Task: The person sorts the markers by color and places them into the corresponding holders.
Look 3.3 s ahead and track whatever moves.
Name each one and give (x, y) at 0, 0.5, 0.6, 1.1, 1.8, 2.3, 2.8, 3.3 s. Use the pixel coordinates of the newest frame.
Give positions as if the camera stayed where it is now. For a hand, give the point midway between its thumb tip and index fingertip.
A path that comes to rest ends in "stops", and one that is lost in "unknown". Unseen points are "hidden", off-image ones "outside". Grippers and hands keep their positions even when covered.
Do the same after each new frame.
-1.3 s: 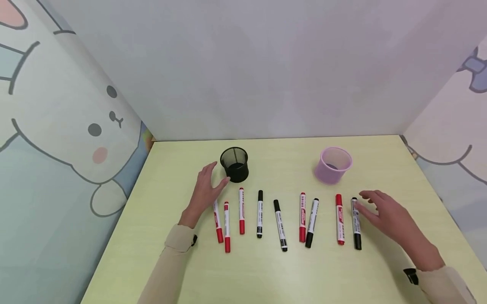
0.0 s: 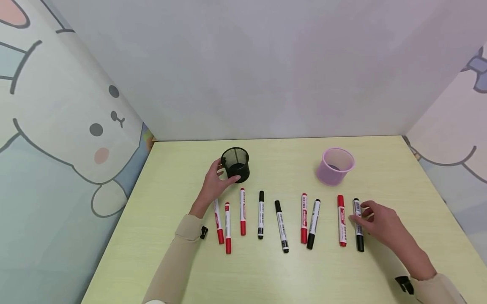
white marker with black cap: (358, 225) (359, 225) (359, 225) (360, 225) (360, 223) (359, 218) (354, 213) (348, 204)
right hand: (360, 216) (361, 215) (361, 215) (361, 215) (361, 214) (359, 209) (356, 203) (351, 194)

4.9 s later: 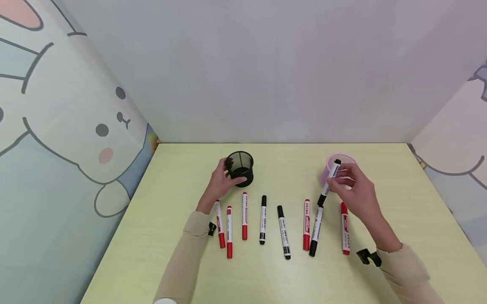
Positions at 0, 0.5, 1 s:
white marker with black cap: (330, 182) (320, 177) (308, 171)
right hand: (336, 177) (327, 171) (314, 166)

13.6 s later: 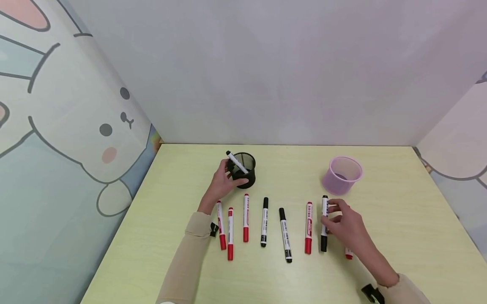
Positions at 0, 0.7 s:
white marker with black cap: (324, 224) (319, 211)
right hand: (327, 215) (324, 200)

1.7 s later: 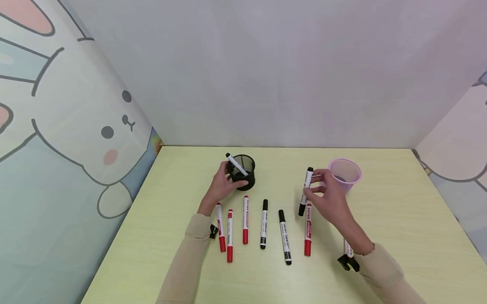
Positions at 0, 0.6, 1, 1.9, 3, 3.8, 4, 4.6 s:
white marker with black cap: (306, 192) (296, 179) (289, 175) (275, 164) (253, 155) (245, 160) (242, 164) (236, 170)
right hand: (311, 184) (301, 174) (293, 170) (279, 160) (255, 150) (242, 156) (238, 159) (231, 167)

